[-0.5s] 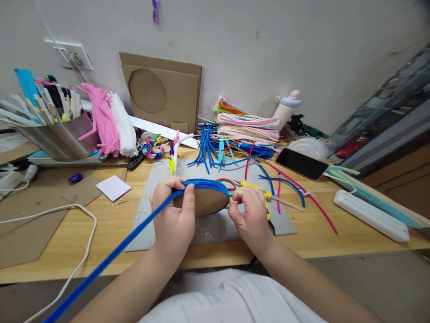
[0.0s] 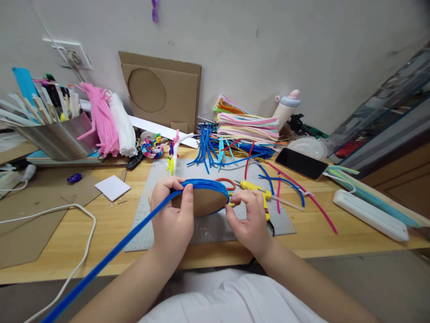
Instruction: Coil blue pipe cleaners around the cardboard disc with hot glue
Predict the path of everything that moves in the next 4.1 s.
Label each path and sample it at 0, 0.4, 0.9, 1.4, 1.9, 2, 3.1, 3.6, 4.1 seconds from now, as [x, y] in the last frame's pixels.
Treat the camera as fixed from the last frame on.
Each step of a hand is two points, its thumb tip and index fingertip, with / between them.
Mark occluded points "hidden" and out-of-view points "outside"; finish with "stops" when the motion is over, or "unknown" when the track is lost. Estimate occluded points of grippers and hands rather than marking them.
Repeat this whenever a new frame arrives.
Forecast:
blue-rimmed cardboard disc with flower tree: [203, 198] [202, 198] [202, 198] [199, 202] [203, 215] [202, 215] [197, 221] [190, 207] [189, 205]
long blue pipe cleaner: [148, 218] [148, 217] [148, 218] [140, 229] [150, 244] [149, 244] [129, 217] [125, 210] [122, 215]
left hand: [188, 186]/[182, 190] [187, 186]/[182, 190] [186, 186]/[181, 190] [180, 196]/[175, 200] [185, 214]/[181, 221] [184, 217]/[180, 224] [197, 218]/[189, 201] [195, 197]/[182, 191] [200, 195]/[183, 189]
right hand: [230, 204]/[232, 203] [227, 200]/[227, 203] [231, 198]/[230, 205] [277, 186]/[274, 203] [230, 226]/[225, 191] [216, 241]/[209, 200] [207, 242]/[197, 210] [210, 216]/[203, 219] [212, 208]/[206, 213]

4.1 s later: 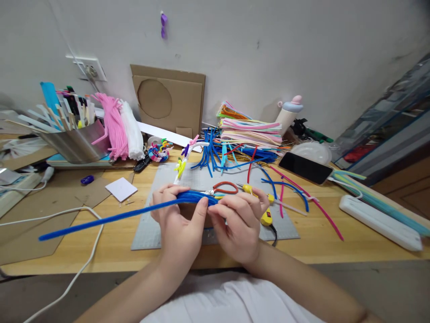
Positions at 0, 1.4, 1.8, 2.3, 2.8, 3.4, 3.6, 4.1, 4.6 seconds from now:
blue-rimmed cardboard disc with flower tree: [193, 205] [197, 233] [193, 223] [190, 219] [203, 221] [198, 222] [196, 220] [192, 219] [190, 215]
long blue pipe cleaner: [133, 213] [143, 279] [214, 270] [254, 256] [270, 251] [281, 240] [274, 238] [269, 228] [259, 204]
yellow hot glue gun: [263, 199] [263, 199] [263, 199] [263, 199] [261, 198] [259, 196] [271, 185] [346, 175] [310, 193]
left hand: [203, 196]/[188, 190] [204, 250]/[163, 200] [203, 228]/[177, 204] [163, 220]/[159, 200] [187, 234]/[201, 225] [182, 234]/[195, 225] [180, 232]/[193, 222] [178, 228]/[190, 218] [184, 220]/[189, 204]
right hand: [214, 210]/[208, 213] [224, 253]/[208, 225] [208, 240]/[200, 216] [212, 229]/[206, 217] [252, 202]/[242, 194] [255, 202]/[263, 197] [268, 197]/[275, 189] [335, 182]/[329, 193] unknown

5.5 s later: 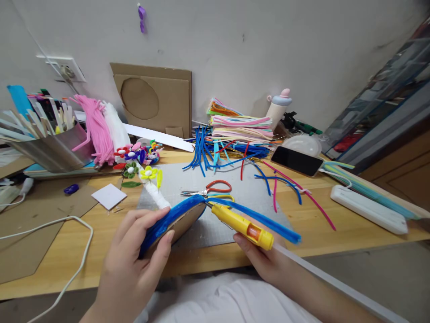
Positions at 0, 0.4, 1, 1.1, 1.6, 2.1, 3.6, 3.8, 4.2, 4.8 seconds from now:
long blue pipe cleaner: [247, 211] [253, 210] [252, 213] [252, 208] [254, 210] [256, 212] [262, 214] [263, 215] [263, 217] [262, 213]
yellow hot glue gun: [242, 225] [242, 224] [243, 226] [243, 226] [247, 233] [243, 232] [244, 252] [241, 251] [233, 260] [232, 262]
left hand: [167, 230]/[170, 211] [167, 231]/[169, 212] [167, 230]/[170, 212] [167, 230]/[170, 213] [167, 230]/[170, 212] [167, 231]/[171, 214] [172, 232]/[176, 215] stops
right hand: [237, 234]/[240, 240] [238, 233]/[242, 242] [236, 234]/[244, 243] [236, 235]/[244, 245] [240, 238]/[239, 242] [237, 238]/[241, 244] [237, 259]/[234, 254] [236, 260]/[237, 257] [226, 269]/[233, 264] [236, 276]/[225, 268]

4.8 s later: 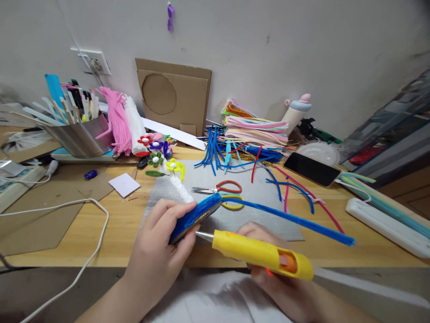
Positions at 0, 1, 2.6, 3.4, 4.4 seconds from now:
blue-rimmed cardboard disc with flower tree: [195, 219] [191, 215] [185, 232] [186, 236] [190, 237]
long blue pipe cleaner: [282, 214] [270, 206] [180, 260] [157, 268] [156, 272]
yellow hot glue gun: [261, 255] [285, 216] stops
left hand: [187, 223]/[195, 206] [184, 218]/[189, 202] [164, 261]/[176, 266] [162, 254]/[174, 259] [174, 256]/[178, 266]
right hand: [256, 270]/[241, 263] [282, 207]/[288, 221] [207, 234]/[197, 223] [211, 238]/[197, 227] [202, 246]/[193, 228]

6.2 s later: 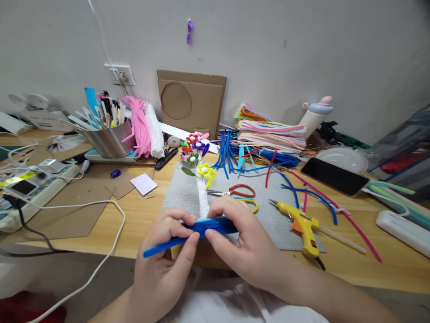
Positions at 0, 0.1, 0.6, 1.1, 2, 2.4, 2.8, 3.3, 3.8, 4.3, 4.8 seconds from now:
blue-rimmed cardboard disc with flower tree: [205, 227] [206, 228] [205, 230] [203, 224] [204, 219] [204, 219] [214, 222] [215, 229] [218, 226] stops
long blue pipe cleaner: [180, 240] [181, 241] [185, 243] [188, 228] [195, 213] [196, 215] [207, 226] [210, 236] [211, 232] [219, 231] [217, 234]
left hand: [192, 235]/[194, 241] [193, 236]/[194, 242] [193, 239]/[196, 244] [180, 221]/[186, 220] [181, 219]/[180, 223] [186, 221]/[178, 223] [197, 229]/[196, 219] [198, 234]/[202, 224] [204, 254]/[221, 240] [209, 245]/[190, 205] [214, 247]/[203, 211]
right hand: [210, 231]/[212, 226] [210, 230]/[212, 228] [209, 233]/[212, 230] [213, 220]/[217, 220] [217, 205]/[218, 204] [219, 206]/[219, 205] [235, 214]/[229, 212] [226, 226]/[221, 222] [230, 222]/[226, 219] [233, 217]/[227, 215] [230, 220]/[225, 217]

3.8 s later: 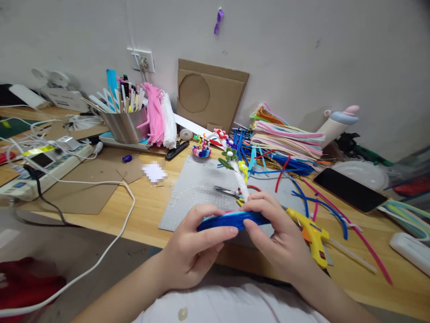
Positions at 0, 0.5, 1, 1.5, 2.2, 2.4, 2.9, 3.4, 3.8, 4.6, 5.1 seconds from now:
blue-rimmed cardboard disc with flower tree: [232, 222] [232, 221] [231, 222] [232, 222] [224, 218] [224, 218] [219, 218] [216, 216] [218, 216] [225, 227] [231, 229]
long blue pipe cleaner: [225, 226] [232, 227] [229, 229] [230, 225] [220, 217] [220, 219] [216, 217] [213, 215] [215, 216] [223, 232] [229, 235]
left hand: [215, 246]/[238, 235] [218, 239]/[204, 197] [224, 242]/[219, 204] [221, 232]/[236, 234] [201, 226]/[207, 233] [199, 227]/[204, 235] [196, 225]/[200, 236] [193, 222]/[198, 231] [195, 225]/[200, 235] [204, 233]/[211, 244] [211, 238]/[221, 249]
right hand: [245, 219]/[241, 215] [247, 215]/[242, 212] [245, 218]/[239, 214] [248, 218]/[239, 209] [257, 203]/[256, 201] [265, 196]/[255, 194] [254, 202]/[245, 195] [251, 206]/[246, 196] [252, 205]/[247, 199] [245, 222]/[243, 214] [247, 227]/[251, 220]

